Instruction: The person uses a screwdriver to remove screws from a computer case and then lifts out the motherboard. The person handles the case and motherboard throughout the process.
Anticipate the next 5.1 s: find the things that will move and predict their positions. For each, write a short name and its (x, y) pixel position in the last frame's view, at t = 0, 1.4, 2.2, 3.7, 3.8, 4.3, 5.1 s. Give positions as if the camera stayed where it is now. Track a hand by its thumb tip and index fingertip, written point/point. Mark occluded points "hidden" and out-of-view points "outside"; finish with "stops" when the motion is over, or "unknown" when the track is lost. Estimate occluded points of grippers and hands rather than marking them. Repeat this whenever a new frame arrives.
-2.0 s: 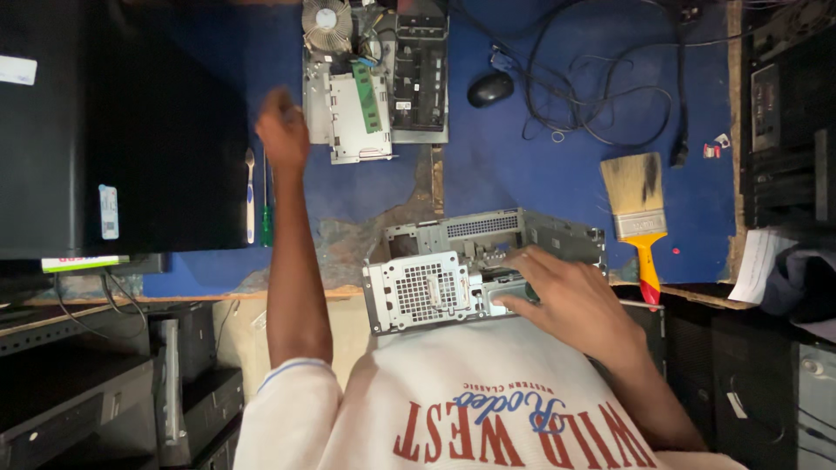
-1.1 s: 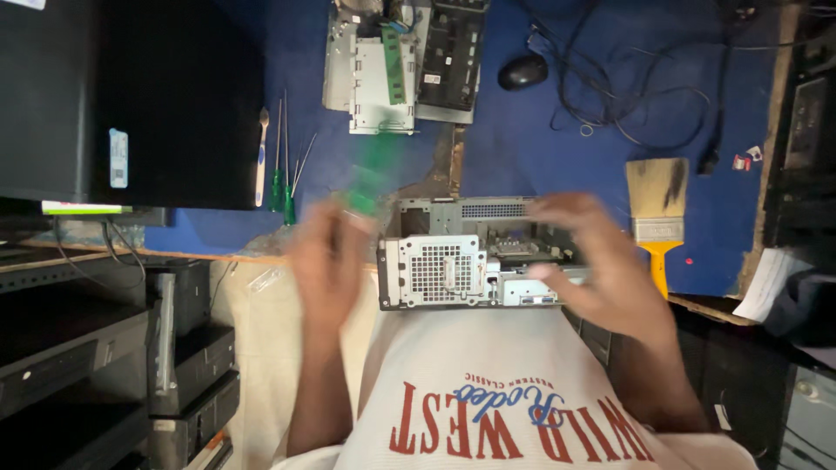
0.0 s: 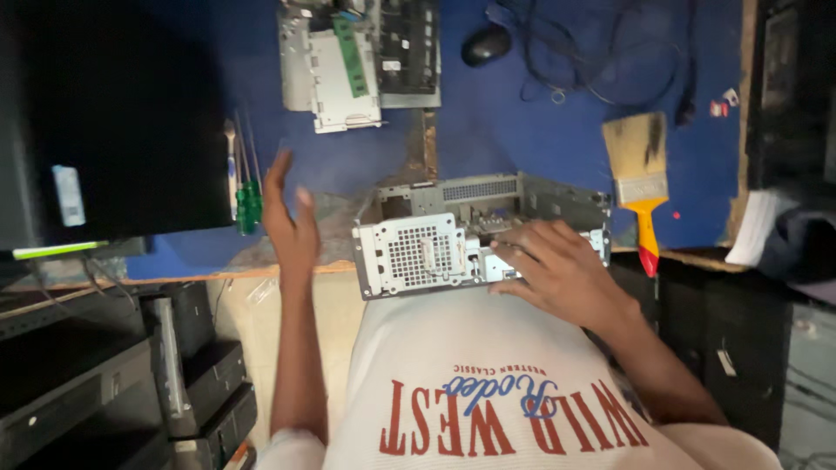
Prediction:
open grey metal computer case: (481, 235) (484, 241) (485, 246) (514, 245) (517, 236) (518, 209) (475, 195)
green motherboard: (489, 225) (489, 225) hidden (525, 276) (524, 266) (507, 242) (474, 222)
left hand: (317, 188)/(287, 154) (472, 268)/(467, 210) (476, 261)/(466, 209) (445, 214)/(479, 191) (452, 203)/(485, 183) (442, 172)/(463, 156) (388, 235)/(392, 230)
right hand: (494, 294)/(497, 248) (509, 282)/(505, 256) (515, 328)/(482, 268) (609, 323)/(600, 298) (607, 328)/(599, 307) (532, 326)/(531, 318) (437, 292)/(435, 285)

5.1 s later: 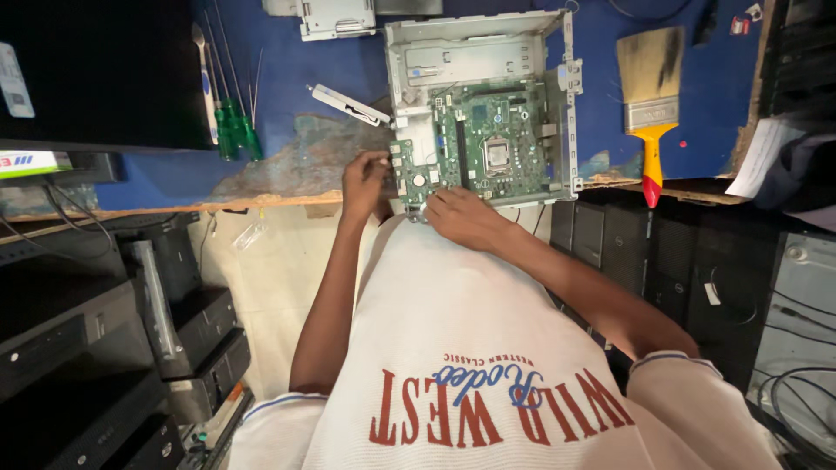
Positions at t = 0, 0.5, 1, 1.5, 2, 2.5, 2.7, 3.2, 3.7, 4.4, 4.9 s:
green motherboard: (478, 144) (478, 144) (477, 142) (476, 140) (484, 138) (488, 135) (489, 133) (487, 137) (478, 138) (457, 134) (480, 138)
left hand: (383, 162)/(387, 156) (381, 168)/(383, 162) (386, 166)/(393, 164) (402, 160)/(393, 162) (426, 150)/(418, 145) (438, 146)/(441, 143) (438, 152)/(443, 148) (431, 160)/(436, 156) (414, 156)/(415, 153) (383, 160)/(385, 154) (383, 173)/(389, 168)
right hand: (440, 221)/(438, 214) (436, 216)/(441, 199) (562, 145)/(567, 140) (559, 143)/(563, 139) (559, 143)/(562, 139) (558, 143)/(562, 140) (557, 141)/(561, 138) (557, 138)/(561, 135) (602, 153)/(575, 155) (596, 164)/(579, 164) (600, 148)/(583, 143)

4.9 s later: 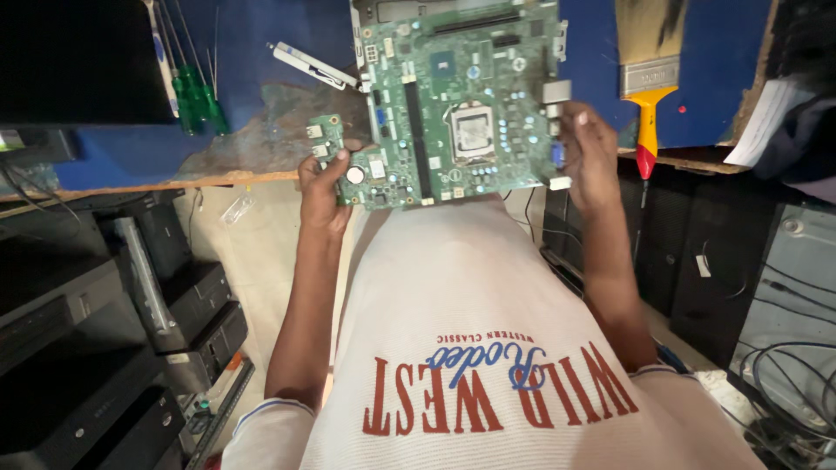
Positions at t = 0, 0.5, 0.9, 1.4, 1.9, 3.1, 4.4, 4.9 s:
green motherboard: (451, 111) (468, 115) (492, 124) (500, 134) (505, 138) (459, 156) (487, 59) (477, 78)
left hand: (346, 153)/(353, 146) (323, 139)/(353, 130) (294, 109)/(343, 105) (285, 113)/(340, 108) (284, 116)/(339, 109) (366, 183)/(366, 171) (463, 140)/(439, 95) (404, 138)/(398, 90)
right hand: (582, 118)/(565, 113) (582, 140)/(574, 130) (590, 220)/(619, 178) (591, 255)/(631, 206) (607, 241)/(645, 199) (545, 180)/(535, 164) (537, 159)/(537, 126) (694, 148)/(595, 113)

